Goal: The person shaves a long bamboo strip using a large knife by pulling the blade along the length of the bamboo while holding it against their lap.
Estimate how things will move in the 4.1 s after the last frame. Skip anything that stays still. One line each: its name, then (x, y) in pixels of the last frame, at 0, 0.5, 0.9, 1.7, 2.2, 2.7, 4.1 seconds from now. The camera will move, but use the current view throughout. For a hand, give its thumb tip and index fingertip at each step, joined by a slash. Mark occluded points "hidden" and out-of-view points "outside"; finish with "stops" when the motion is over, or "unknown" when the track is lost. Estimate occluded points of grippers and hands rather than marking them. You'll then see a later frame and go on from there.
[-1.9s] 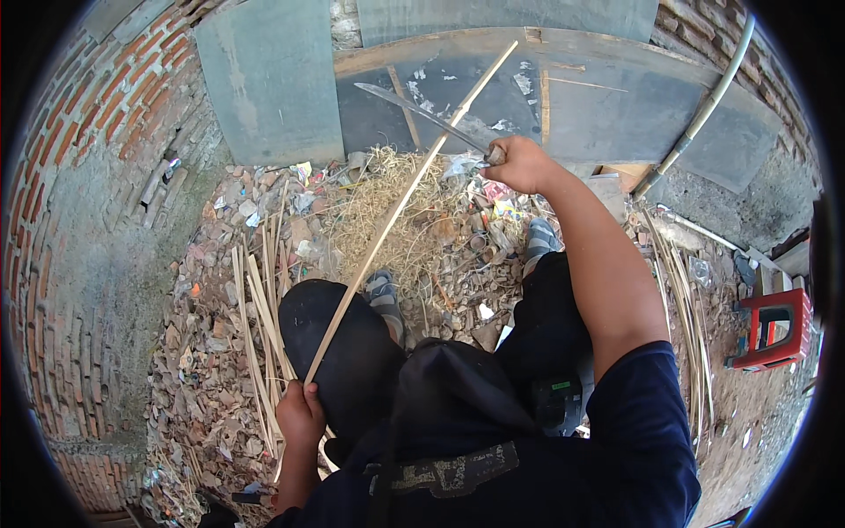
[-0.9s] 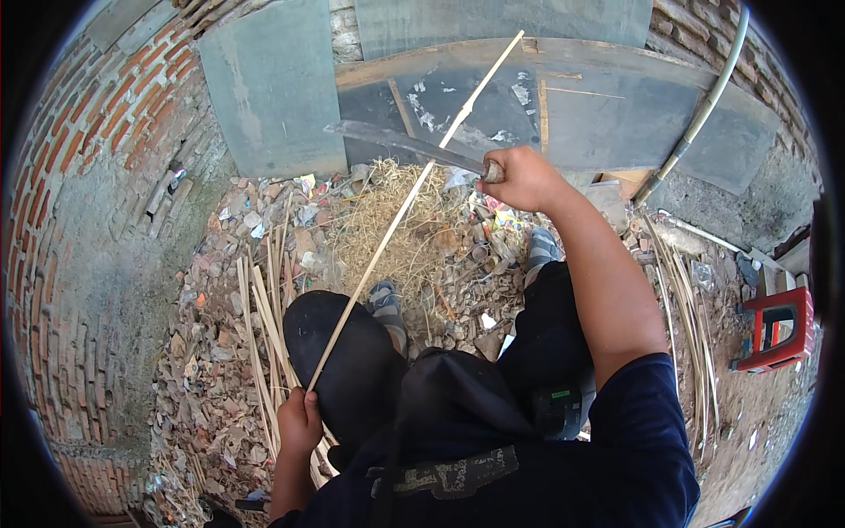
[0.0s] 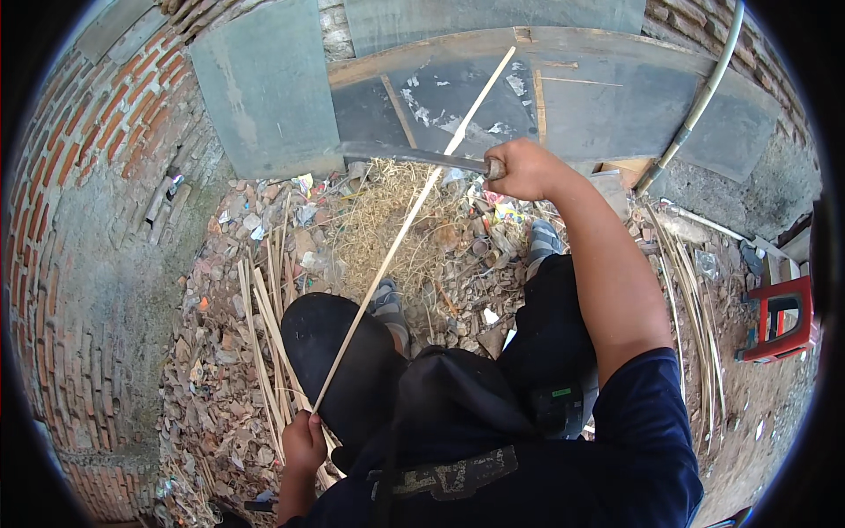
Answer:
large knife with wooden handle: (425, 157) (423, 163) (416, 163) (424, 125) (441, 125) (445, 140) (454, 130)
right hand: (491, 185)/(495, 171) (506, 190)/(507, 173) (498, 194)/(502, 178) (497, 176)/(500, 159) (506, 175)/(508, 162) (505, 180)/(508, 167) (522, 167)/(520, 153)

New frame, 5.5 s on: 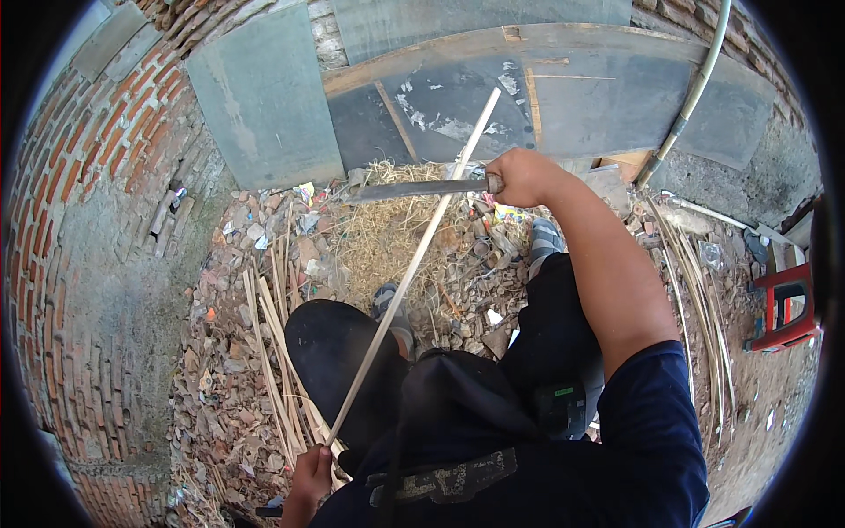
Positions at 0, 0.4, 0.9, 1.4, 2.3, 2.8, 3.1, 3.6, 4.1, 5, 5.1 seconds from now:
long bamboo strip: (407, 280) (409, 280) (411, 267) (403, 286) (414, 298) (414, 296) (412, 297) (418, 303) (426, 307) (440, 317) (440, 319)
large knife with wooden handle: (422, 187) (443, 154) (436, 149) (443, 165) (471, 139) (471, 149) (448, 183) (468, 170) (478, 158) (499, 165) (541, 141)
left hand: (324, 448)/(330, 463) (325, 448)/(330, 462) (342, 428)/(339, 445) (336, 435)/(335, 447) (341, 430)/(337, 443) (332, 439)/(328, 451) (332, 442)/(330, 455) (337, 441)/(336, 453) (343, 441)/(338, 456) (351, 443)/(342, 457) (352, 444)/(343, 457)
right hand: (509, 190)/(498, 181) (520, 176)/(512, 166) (510, 176)/(506, 165) (518, 183)/(510, 174) (540, 169)/(534, 159) (540, 178)/(532, 166) (525, 199)/(516, 188) (535, 208)/(533, 194) (542, 195)/(539, 177) (554, 206)/(554, 185) (566, 182)/(573, 166)

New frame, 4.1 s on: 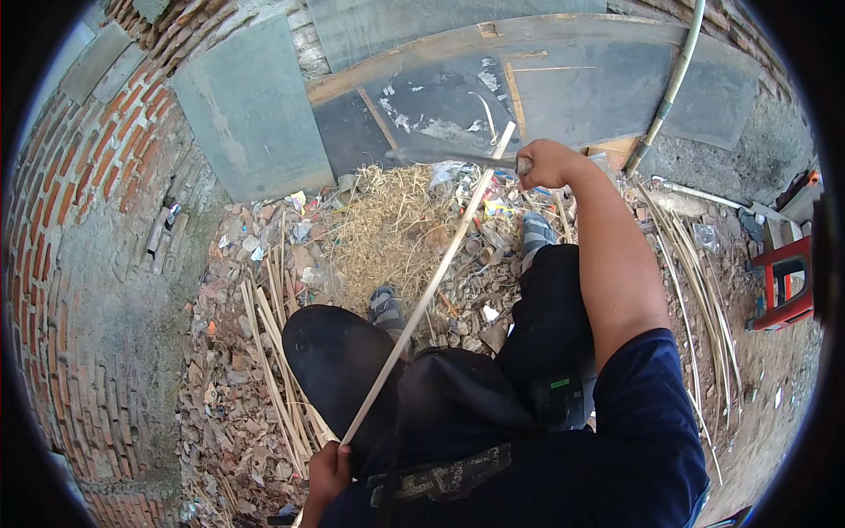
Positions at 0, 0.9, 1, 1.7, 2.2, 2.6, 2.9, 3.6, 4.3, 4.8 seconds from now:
long bamboo strip: (420, 308) (435, 317) (435, 319) (379, 258) (393, 238) (401, 232) (399, 228) (397, 234) (391, 241) (399, 238)
large knife with wooden handle: (462, 157) (484, 163) (524, 136) (465, 82) (425, 65) (428, 53) (409, 84) (365, 230) (382, 224) (391, 186)
left hand: (346, 444)/(342, 459) (354, 446)/(346, 460) (355, 446)/(347, 460) (331, 401)/(327, 415) (351, 362)/(341, 364) (335, 433)/(322, 431) (335, 420)/(331, 431) (331, 414)/(332, 429) stops
right hand: (527, 189)/(524, 172) (540, 199)/(539, 179) (551, 175)/(558, 159) (500, 140)/(515, 135) (430, 153)/(440, 151) (437, 142)/(445, 139) (441, 151)/(453, 138) (445, 227)/(440, 214) (455, 225)/(454, 212) (461, 201)/(462, 189)

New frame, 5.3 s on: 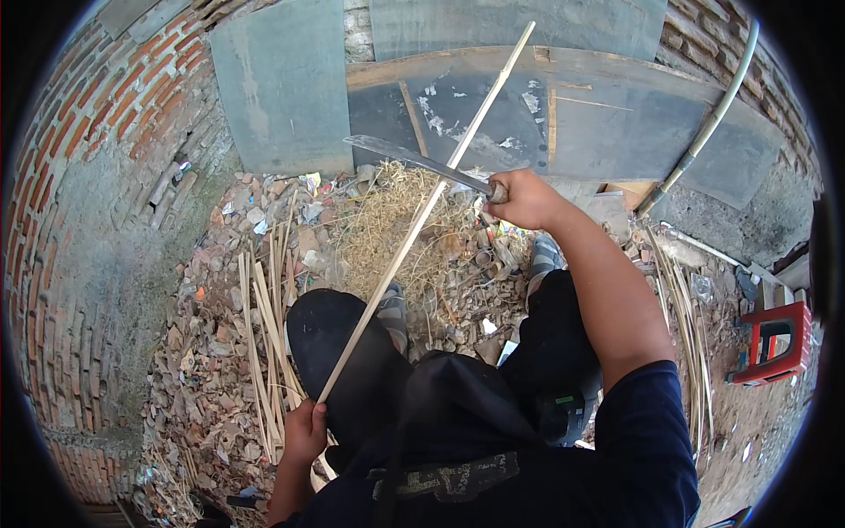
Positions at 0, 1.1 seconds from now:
large knife with wooden handle: (428, 162) (398, 223)
right hand: (488, 209)/(495, 199) (472, 231)/(474, 213)

